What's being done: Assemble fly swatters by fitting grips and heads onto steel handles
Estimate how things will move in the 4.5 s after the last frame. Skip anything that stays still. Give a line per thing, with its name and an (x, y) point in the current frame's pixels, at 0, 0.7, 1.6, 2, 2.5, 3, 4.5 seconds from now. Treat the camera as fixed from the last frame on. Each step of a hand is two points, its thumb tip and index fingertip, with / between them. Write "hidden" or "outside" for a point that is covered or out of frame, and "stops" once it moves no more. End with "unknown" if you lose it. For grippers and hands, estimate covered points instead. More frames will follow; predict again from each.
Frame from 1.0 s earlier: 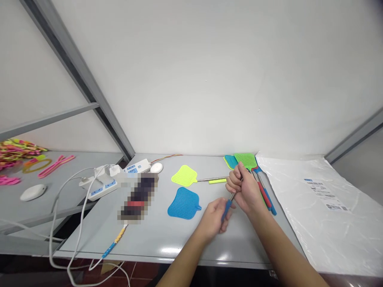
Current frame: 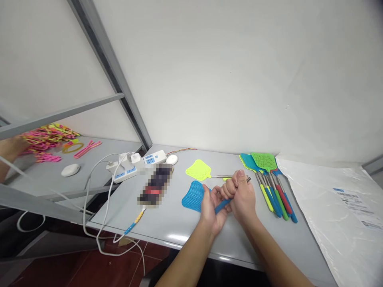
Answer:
blue swatter head: (193, 197) (193, 197) (241, 166) (239, 168) (238, 168) (236, 168) (212, 156)
blue handle grip: (222, 206) (190, 219) hidden hidden hidden (210, 239) (227, 219)
telescopic steel handle: (241, 187) (201, 190) (226, 191) (226, 192) (226, 192) (225, 194) (221, 187)
left hand: (204, 184)/(219, 195) (198, 202)/(200, 208) (223, 200)/(230, 207) (223, 200)/(231, 208) (223, 200)/(231, 209) (221, 201)/(230, 210) (219, 190)/(229, 191)
right hand: (241, 171)/(237, 187) (213, 182)/(209, 184) (241, 166)/(241, 172) (241, 168)/(239, 170) (239, 168)/(239, 172) (238, 168)/(236, 172) (225, 211)/(220, 212)

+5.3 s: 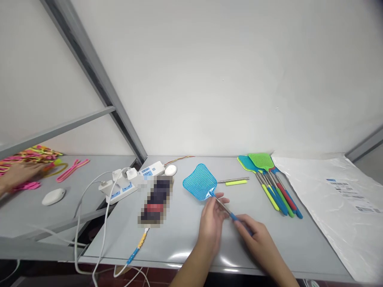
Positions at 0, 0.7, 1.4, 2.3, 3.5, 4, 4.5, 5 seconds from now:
blue swatter head: (200, 182) (196, 187) (196, 188) (192, 180) (144, 150) (134, 138) (124, 134) (121, 114)
blue handle grip: (241, 225) (242, 227) (240, 224) (252, 224) (310, 234) (318, 225) (324, 231) (314, 226)
telescopic steel handle: (223, 206) (220, 207) (220, 206) (230, 207) (211, 184) (215, 178) (214, 178) (212, 169)
left hand: (215, 199)/(222, 195) (208, 196)/(211, 194) (209, 195)/(214, 195) (226, 200)/(235, 202) (203, 177)/(213, 180) (217, 175)/(225, 179) (232, 179)/(242, 184) (224, 169)/(232, 178)
right hand: (236, 223)/(233, 223) (237, 226)/(232, 226) (236, 222)/(233, 222) (250, 223)/(246, 223) (261, 213)/(259, 214) (258, 200)/(255, 202) (265, 205)/(262, 205) (266, 204)/(264, 204)

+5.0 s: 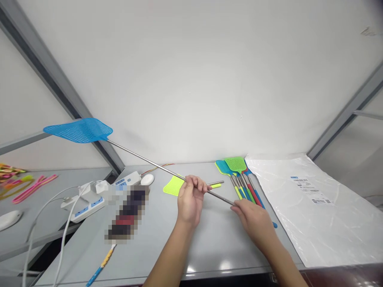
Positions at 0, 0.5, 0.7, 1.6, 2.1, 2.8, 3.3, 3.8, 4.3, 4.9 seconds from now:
blue swatter head: (80, 131) (87, 131) (93, 132) (107, 136) (105, 137) (122, 138) (122, 141) (128, 143) (132, 145) (137, 150)
blue handle grip: (273, 224) (286, 218) (270, 208) (263, 209) (261, 211) (251, 212) (251, 212) (250, 213) (254, 215) (258, 216)
telescopic steel handle: (183, 178) (181, 170) (177, 170) (175, 171) (169, 172) (183, 173) (184, 175) (187, 176) (192, 179) (198, 182)
left hand: (190, 176)/(198, 185) (177, 165)/(183, 171) (178, 165)/(187, 170) (209, 180)/(211, 186) (211, 182)/(206, 195) (202, 177)/(200, 193) (201, 176)/(202, 190) (202, 177)/(202, 191) (199, 176)/(199, 190) (211, 182)/(211, 196)
right hand: (234, 207)/(234, 208) (250, 204)/(249, 203) (253, 205)/(253, 202) (258, 210)/(258, 206) (258, 211)/(256, 208) (247, 213)/(246, 209) (248, 213)/(246, 209) (246, 212)/(246, 208) (249, 213)/(249, 209) (248, 213)/(249, 210)

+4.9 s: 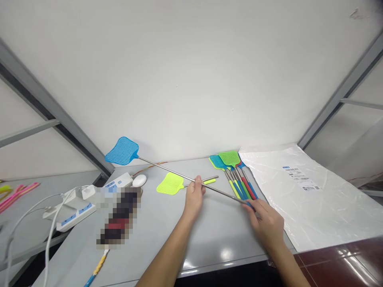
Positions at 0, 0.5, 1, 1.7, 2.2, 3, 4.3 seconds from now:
blue swatter head: (123, 151) (141, 153) (143, 156) (152, 165) (167, 172) (177, 170) (188, 170)
blue handle grip: (252, 208) (241, 205) (245, 208) (239, 207) (232, 210) (219, 205) (223, 206)
telescopic steel handle: (191, 179) (194, 182) (196, 184) (200, 188) (207, 193) (201, 189) (209, 193)
left hand: (204, 179)/(206, 192) (198, 177)/(200, 191) (216, 186)/(212, 201) (163, 171)/(171, 170) (183, 174)/(192, 171) (190, 175)/(201, 173) (181, 171)/(185, 168)
right hand: (243, 206)/(244, 203) (238, 206)/(238, 201) (239, 207)/(238, 203) (237, 210)/(236, 204) (228, 209)/(227, 204) (218, 205)/(214, 200) (222, 209)/(219, 199)

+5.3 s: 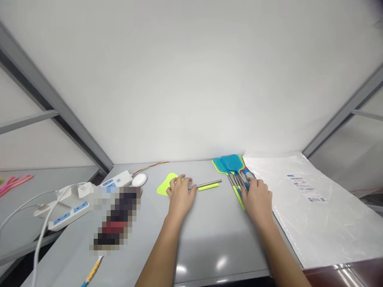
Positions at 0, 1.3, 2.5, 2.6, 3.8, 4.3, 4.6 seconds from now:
neon yellow handle grip: (208, 187) (199, 187) (194, 192) (194, 191) (196, 191) (194, 194) (192, 195)
telescopic steel handle: (206, 183) (188, 178) (200, 169) (199, 169) (193, 176) (189, 180) (183, 184)
left hand: (194, 185)/(193, 182) (198, 191)/(204, 194) (202, 191)/(199, 197) (202, 191)/(200, 198) (202, 190)/(206, 196) (201, 192)/(199, 201) (200, 191)/(204, 196)
right hand: (245, 186)/(248, 180) (197, 187)/(200, 190) (213, 158)/(207, 169) (211, 158)/(206, 170) (195, 178)/(191, 182) (203, 168)/(200, 175) (198, 172)/(196, 178)

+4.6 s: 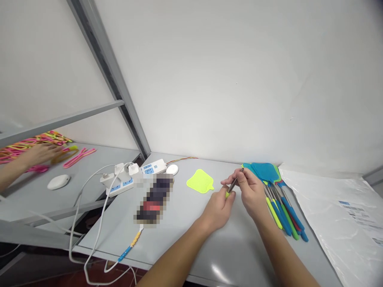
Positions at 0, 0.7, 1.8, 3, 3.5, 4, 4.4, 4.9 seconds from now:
neon yellow swatter head: (200, 182) (200, 182) (215, 188) (213, 184) (213, 182) (212, 183) (211, 184) (203, 189)
neon yellow handle grip: (227, 195) (199, 234) (212, 226) (247, 216) hidden hidden hidden hidden
telescopic steel handle: (233, 183) (201, 195) (192, 198) (237, 199) (233, 199) (227, 200) (228, 200) (226, 204)
left hand: (234, 192)/(236, 197) (201, 204)/(207, 209) (199, 202)/(197, 208) (218, 193)/(215, 191) (218, 192)/(218, 183) (215, 193)/(215, 179) (215, 190)/(214, 175) (206, 179)/(205, 179)
right hand: (238, 173)/(233, 178) (206, 183)/(213, 179) (222, 190)/(227, 184) (247, 218)/(249, 209) (240, 207)/(240, 209) (236, 206)/(235, 208) (236, 206)/(234, 208) (238, 210)/(234, 210)

